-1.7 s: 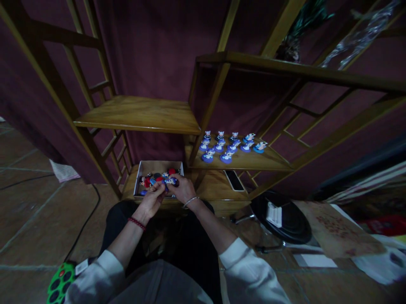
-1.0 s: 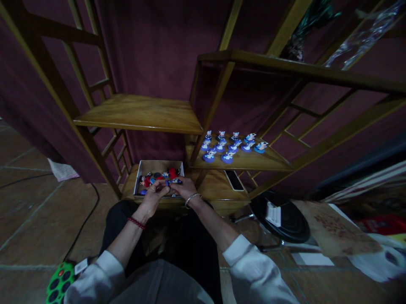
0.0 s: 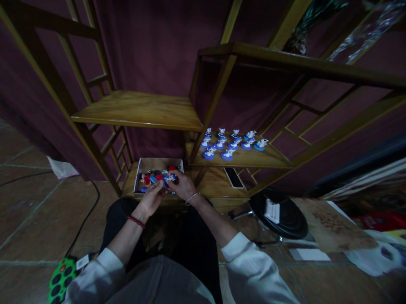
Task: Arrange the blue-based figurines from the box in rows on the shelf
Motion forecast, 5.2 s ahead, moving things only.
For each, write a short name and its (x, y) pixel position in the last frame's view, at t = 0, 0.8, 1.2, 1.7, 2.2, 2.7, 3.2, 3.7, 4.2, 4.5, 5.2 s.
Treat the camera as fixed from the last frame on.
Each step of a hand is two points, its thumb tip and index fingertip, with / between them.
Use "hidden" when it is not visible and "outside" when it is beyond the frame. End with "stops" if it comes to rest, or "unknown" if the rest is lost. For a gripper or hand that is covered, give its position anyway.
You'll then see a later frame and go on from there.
white figurine with blue base: (169, 179) (168, 178) (169, 179) (170, 179) (171, 181) (169, 178) (169, 178) (173, 180) (176, 182) (180, 184) (190, 188)
left hand: (164, 182)/(165, 182) (165, 182)/(164, 180) (165, 182)/(164, 182) (166, 182)/(165, 181) (167, 183)/(167, 184) (166, 181)/(166, 180) (169, 186)/(170, 181) (172, 188)/(174, 184) (175, 189)/(177, 183) (179, 191)/(180, 185) (191, 194)/(192, 186)
right hand: (169, 181)/(167, 175) (168, 182)/(167, 174) (169, 182)/(167, 175) (170, 181)/(168, 174) (171, 183)/(168, 177) (171, 182)/(169, 170) (171, 181)/(169, 173) (173, 183)/(170, 175) (177, 186)/(175, 173) (183, 188)/(182, 174) (193, 190)/(191, 182)

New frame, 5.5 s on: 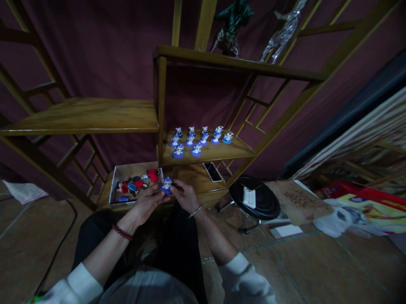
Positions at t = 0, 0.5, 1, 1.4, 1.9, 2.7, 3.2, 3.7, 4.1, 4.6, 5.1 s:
white figurine with blue base: (167, 185) (178, 185) (190, 182) (199, 178) (212, 174) (221, 155) (221, 148) (217, 147) stops
left hand: (167, 192)/(168, 185) (179, 192)/(179, 183) (192, 190)/(189, 181) (202, 185)/(199, 177) (213, 181)/(208, 172) (226, 163)/(220, 156) (227, 155)/(219, 147) (222, 168)/(229, 159) (221, 171)/(222, 157) (218, 170)/(219, 157) (216, 170)/(219, 156)
right hand: (171, 188)/(168, 182) (181, 186)/(178, 184) (195, 185)/(190, 181) (204, 185)/(201, 176) (215, 177)/(213, 169) (222, 158)/(220, 154) (220, 150)/(218, 149) (217, 149)/(214, 149) (215, 150)/(213, 149) (215, 150)/(213, 141) (215, 149)/(211, 143)

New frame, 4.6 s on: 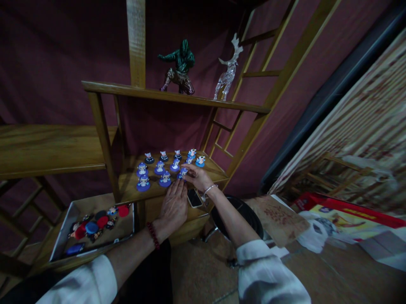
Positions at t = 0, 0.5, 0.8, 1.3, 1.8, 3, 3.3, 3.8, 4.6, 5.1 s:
left hand: (185, 201)/(187, 186) (183, 202)/(187, 184) (183, 201)/(187, 184) (182, 201)/(187, 185) (183, 202)/(186, 186) (178, 222)/(190, 197) (171, 229)/(183, 206) (166, 226)/(177, 215) (177, 208)/(183, 200) (177, 208)/(182, 205)
right hand: (183, 177)/(181, 167) (183, 176)/(178, 169) (183, 176)/(180, 171) (183, 176)/(180, 171) (184, 176)/(180, 165) (184, 192)/(180, 188) (175, 203)/(171, 198) (179, 192)/(184, 184) (180, 180)/(185, 170) (181, 181)/(186, 171)

